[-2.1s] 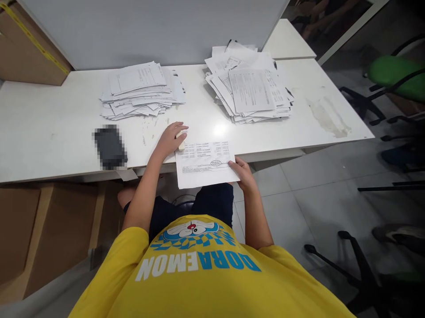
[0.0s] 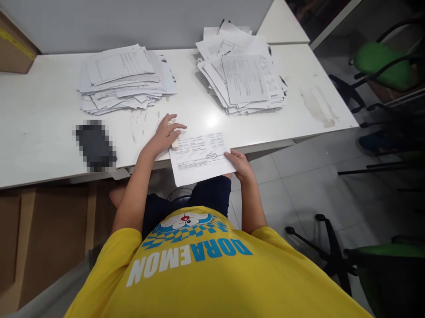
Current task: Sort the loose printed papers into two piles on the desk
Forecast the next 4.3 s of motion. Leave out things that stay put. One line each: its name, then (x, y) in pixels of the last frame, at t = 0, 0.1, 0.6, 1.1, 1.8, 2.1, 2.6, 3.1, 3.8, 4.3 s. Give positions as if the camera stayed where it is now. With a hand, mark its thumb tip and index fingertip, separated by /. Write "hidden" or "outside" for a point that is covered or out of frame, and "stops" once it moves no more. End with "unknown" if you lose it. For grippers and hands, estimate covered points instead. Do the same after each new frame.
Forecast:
printed sheet with table and stamp: (201, 158) (201, 159) (215, 148) (252, 81) (245, 75) stops
printed form with box outline: (122, 65) (122, 65) (122, 65) (122, 65) (122, 65) (119, 63) (104, 42) (192, 124) (215, 149) (206, 148)
left hand: (181, 130)/(186, 130) (181, 130)/(186, 132) (176, 129)/(174, 113) (176, 131)/(174, 118) (128, 82)/(111, 61) (123, 80)/(114, 75) (92, 61)/(100, 74) (189, 136)/(184, 142) (212, 164)/(210, 168) (205, 160)/(201, 167)
right hand: (224, 152)/(221, 152) (224, 151)/(221, 152) (238, 139)/(239, 143) (250, 97)/(255, 96) (214, 112)/(225, 101) (214, 113)/(221, 101) (216, 113)/(222, 101) (226, 115)/(207, 118) (241, 148)/(233, 149) (234, 154)/(230, 151)

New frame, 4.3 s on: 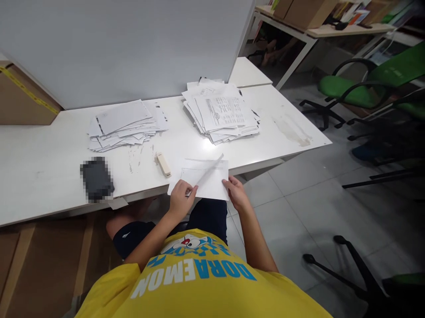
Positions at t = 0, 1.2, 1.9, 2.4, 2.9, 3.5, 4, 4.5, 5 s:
printed form with box outline: (196, 175) (130, 215) (196, 187) (203, 182) (211, 154) (195, 189) (198, 185) (213, 151) (217, 114)
sheet with blank white back: (216, 184) (137, 126) stops
left hand: (195, 186)/(192, 193) (140, 238)/(138, 224) (202, 211)/(205, 198) (185, 194)/(182, 188) (194, 169)/(187, 157) (172, 196)/(166, 187) (166, 184)/(176, 171) (171, 186)/(172, 171) (172, 190)/(167, 173)
right hand: (222, 178)/(220, 176) (161, 125)/(163, 121) (216, 184)/(215, 182) (224, 173)/(225, 170) (230, 156)/(232, 154) (221, 182)/(220, 177) (221, 178)/(220, 174) (237, 153)/(239, 149) (228, 129)/(233, 125)

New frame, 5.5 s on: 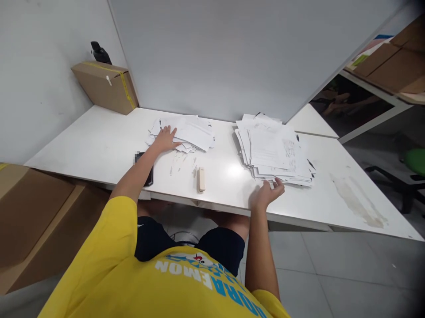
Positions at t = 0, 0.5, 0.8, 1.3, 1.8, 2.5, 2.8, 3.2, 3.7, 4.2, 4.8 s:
sheet with blank white back: (193, 133) (196, 138) (216, 130) (239, 229) (259, 178) (278, 194) (275, 191) (262, 189) (259, 186) stops
left hand: (181, 142)/(175, 127) (176, 142)/(177, 144) (190, 167)/(190, 165) (219, 216)/(213, 216) (239, 166)/(222, 181) (239, 193)/(237, 184) (235, 188)/(236, 185) (233, 187)/(231, 182) stops
right hand: (266, 180)/(274, 177) (265, 180)/(270, 176) (255, 179)/(254, 172) (254, 202)/(244, 190) (317, 215)/(291, 195) (285, 199)/(287, 194) (280, 198)/(286, 193) (277, 195)/(278, 195) (276, 195)/(281, 193) (276, 196)/(282, 196) (275, 198)/(278, 198)

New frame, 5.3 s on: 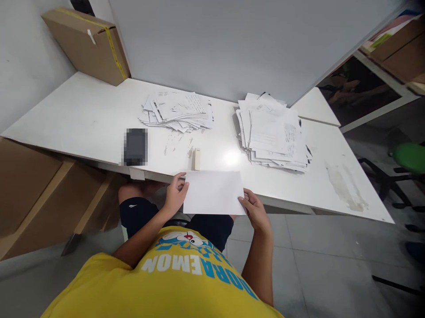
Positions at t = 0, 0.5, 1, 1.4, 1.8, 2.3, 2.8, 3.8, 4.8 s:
sheet with blank white back: (213, 193) (220, 195) (223, 192) (224, 190) (222, 189) (221, 187) (222, 187) (221, 184) (223, 179)
left hand: (187, 182)/(185, 174) (195, 184)/(186, 181) (195, 182)/(190, 179) (194, 179)/(191, 177) (195, 169)/(204, 164) (193, 168)/(202, 166) stops
right hand: (239, 195)/(237, 189) (246, 201)/(244, 193) (249, 197)/(250, 187) (250, 195)/(251, 186) (250, 193)/(249, 185) (248, 190)/(249, 181) (249, 192)/(251, 182) (249, 187)/(250, 178) (251, 180)/(251, 172)

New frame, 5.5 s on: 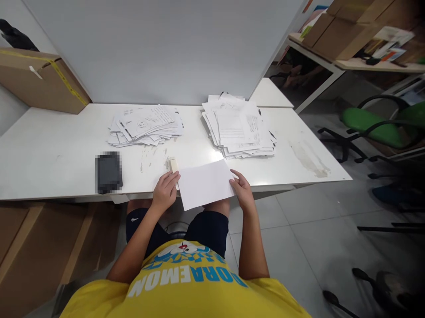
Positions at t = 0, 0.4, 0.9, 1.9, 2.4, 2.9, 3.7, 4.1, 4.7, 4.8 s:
sheet with blank white back: (205, 184) (228, 151) (238, 136) (236, 135) (236, 136) (236, 136) (237, 132) stops
sheet with dense printed text: (149, 121) (149, 121) (149, 121) (149, 121) (149, 121) (145, 125) (134, 140) (150, 152) (157, 141) (175, 171)
left hand: (174, 185)/(183, 174) (173, 185)/(182, 174) (167, 178)/(174, 166) (137, 146)/(142, 142) (142, 148)/(148, 138) (142, 144)/(146, 136) (120, 141)/(122, 148) (138, 156)/(134, 156) (147, 159)/(146, 151) (154, 172)/(155, 164)
right hand: (230, 179)/(230, 170) (252, 156)/(257, 148) (252, 146)/(260, 145) (247, 148)/(263, 147) (245, 149)/(261, 145) (244, 152)/(258, 146) (244, 152)/(256, 143) (241, 152)/(251, 143) (215, 164)/(216, 155) (215, 172)/(206, 165)

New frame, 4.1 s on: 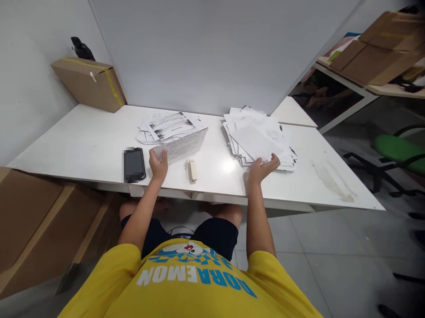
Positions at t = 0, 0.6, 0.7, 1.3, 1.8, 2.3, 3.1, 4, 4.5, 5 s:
sheet with dense printed text: (181, 147) (190, 137) (202, 165) (224, 190) (223, 191) (218, 190) (219, 191) stops
left hand: (164, 151)/(159, 151) (173, 154)/(171, 147) (177, 167)/(178, 160) (193, 193)/(194, 187) (192, 189)/(189, 175) (193, 180)/(196, 168) (198, 176)/(197, 162) (195, 172)/(198, 162) (196, 172)/(199, 162) (198, 174)/(200, 164)
right hand: (259, 161)/(271, 153) (234, 167)/(235, 160) (233, 175)/(224, 169) (237, 196)/(234, 188) (242, 201)/(241, 188) (239, 195)/(238, 185) (241, 197)/(242, 187) stops

